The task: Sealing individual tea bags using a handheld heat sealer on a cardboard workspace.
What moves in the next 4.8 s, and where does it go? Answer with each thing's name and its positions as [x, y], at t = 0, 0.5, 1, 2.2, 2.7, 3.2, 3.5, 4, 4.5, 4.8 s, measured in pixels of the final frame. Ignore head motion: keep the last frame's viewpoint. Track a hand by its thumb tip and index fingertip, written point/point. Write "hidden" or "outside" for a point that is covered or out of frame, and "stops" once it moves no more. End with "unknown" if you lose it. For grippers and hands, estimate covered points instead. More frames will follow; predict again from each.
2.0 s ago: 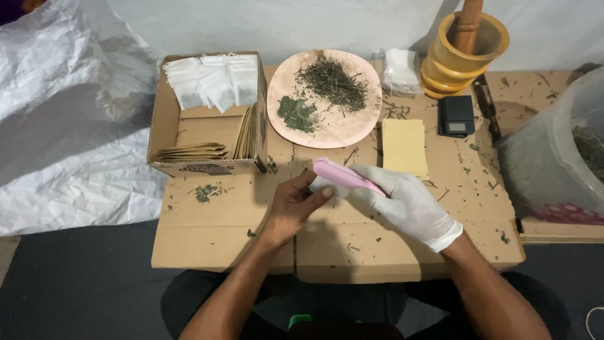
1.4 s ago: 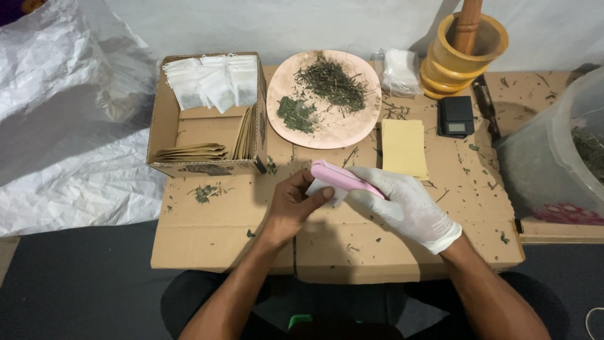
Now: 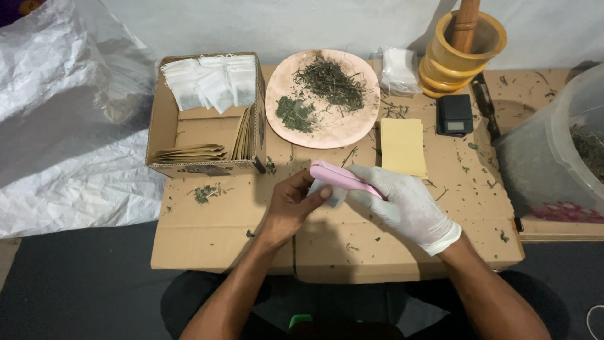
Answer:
left hand: [334, 192]/[334, 182] [335, 192]/[335, 181] [333, 195]/[333, 187] [331, 193]/[333, 183] [327, 187]/[324, 165] [328, 190]/[323, 164] [329, 193]/[323, 163] [326, 191]/[325, 179] [325, 189]/[325, 181] [328, 191]/[328, 185]

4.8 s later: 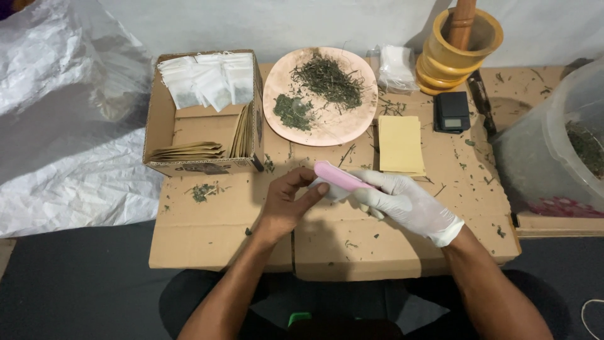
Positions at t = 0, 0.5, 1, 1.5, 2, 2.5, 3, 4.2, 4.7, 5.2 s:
pink handheld heat sealer: [351, 181] [346, 210] [354, 211] [355, 205] [404, 188] [471, 178] [453, 168] hidden [439, 171] [439, 171]
white tea bag: [331, 191] [336, 196] [341, 202] [342, 204] [326, 174] [319, 169] [308, 161] [318, 149] [336, 135] [356, 158]
tan paper envelope: [400, 144] [400, 144] [400, 144] [400, 144] [400, 144] [400, 144] [400, 144] [400, 144] [404, 136] [380, 147]
left hand: [327, 188]/[327, 183] [336, 196]/[336, 190] [340, 197]/[340, 192] [341, 199]/[341, 195] [322, 176]/[323, 173] [310, 176]/[312, 167] [299, 169]/[299, 161] [314, 151]/[314, 150] [327, 139]/[330, 137] [352, 164]/[350, 161]
right hand: [354, 193]/[343, 172] [362, 199]/[349, 181] [366, 204]/[355, 185] [366, 208]/[357, 189] [409, 204]/[415, 175] [454, 187]/[481, 174] [441, 183]/[470, 166] [401, 178]/[398, 135] [421, 164]/[413, 151] [395, 147]/[390, 131]

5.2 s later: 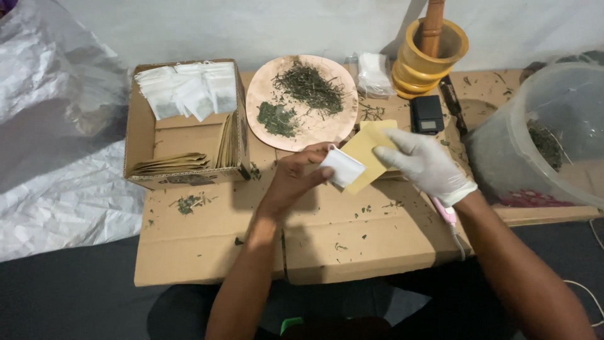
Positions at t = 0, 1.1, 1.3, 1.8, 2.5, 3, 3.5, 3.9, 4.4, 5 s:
white tea bag: [342, 167] [343, 174] [342, 173] [387, 136] [368, 175] [381, 200] [377, 212] [369, 211] [361, 210] [361, 226]
tan paper envelope: [365, 158] [345, 179] [345, 179] [329, 171] [341, 156] [358, 176] [358, 191] [355, 193] [359, 184] [364, 191]
left hand: [337, 173]/[335, 170] [338, 179]/[338, 171] [338, 177]/[338, 170] [314, 158]/[317, 150] [298, 143]/[319, 150] [356, 174]/[345, 177] [350, 180]/[347, 184] [353, 185]/[345, 187] [373, 215]/[373, 153] [375, 224]/[385, 167]
right hand: [377, 156]/[371, 140] [353, 170]/[343, 128] [352, 170]/[340, 137] [413, 138]/[395, 136] [369, 161]/[379, 162] [368, 181]/[383, 188] [351, 190]/[374, 203] [359, 187]/[364, 178] [380, 189]/[376, 193] [365, 207]/[371, 200]

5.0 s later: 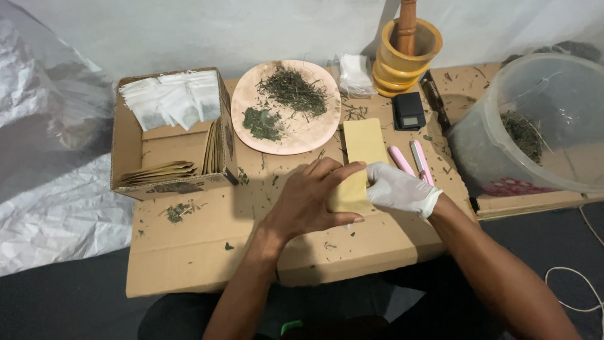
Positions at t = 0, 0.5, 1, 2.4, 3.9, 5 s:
white tea bag: [350, 225] [364, 193] [382, 151] [351, 159] [336, 172] hidden
tan paper envelope: [349, 189] [350, 188] [332, 179] [332, 175] [325, 179] [304, 172]
left hand: [360, 220]/[365, 164] [357, 209]/[363, 164] [345, 200]/[335, 150] [347, 195]/[327, 143] [341, 185]/[325, 151] [261, 158]/[284, 131]
right hand: [353, 206]/[358, 199] [354, 183]/[349, 157] [385, 153]/[384, 133] [365, 162]/[355, 135] [343, 181]/[340, 172] [330, 197]/[322, 195]

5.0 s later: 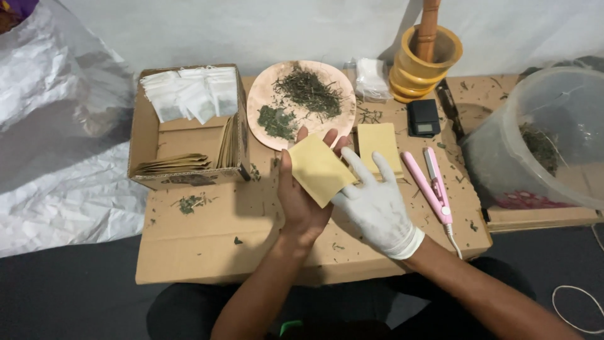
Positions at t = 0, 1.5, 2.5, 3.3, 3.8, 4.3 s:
tan paper envelope: [320, 169] [318, 169] [326, 172] [344, 174] [331, 193] [335, 204]
left hand: [279, 152]/[302, 127] [289, 151]/[320, 134] [304, 156]/[330, 148] [305, 159]/[366, 208] [331, 173]/[323, 184] [321, 177]/[317, 178]
right hand: [344, 195]/[336, 193] [339, 195]/[327, 176] [346, 192]/[339, 182] [363, 176]/[364, 166] [346, 174]/[348, 179] [335, 180]/[326, 171]

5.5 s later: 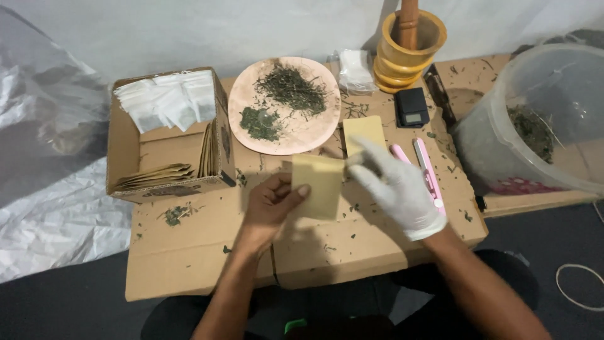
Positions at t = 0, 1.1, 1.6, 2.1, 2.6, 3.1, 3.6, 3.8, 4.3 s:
pink handheld heat sealer: [425, 172] [425, 172] [425, 172] [425, 172] [420, 172] [440, 176] [377, 208] [368, 205] [364, 205]
tan paper envelope: [316, 187] [325, 204] [324, 213] [324, 209] [311, 193] [325, 199] [337, 203] [338, 212] [340, 216]
left hand: [308, 189]/[308, 178] [312, 201]/[305, 215] [316, 195]/[303, 213] [320, 196]/[319, 203] [307, 188]/[306, 200] [316, 198]/[324, 196] [325, 210]/[327, 208] [328, 211]/[331, 207] [331, 215]/[334, 211]
right hand: [347, 170]/[351, 138] [328, 209]/[332, 220] [329, 198]/[338, 219] [328, 190]/[335, 210] [409, 180]/[439, 156] [431, 186]/[441, 169] [370, 235]/[369, 186] [362, 229]/[359, 186] [358, 222]/[354, 187]

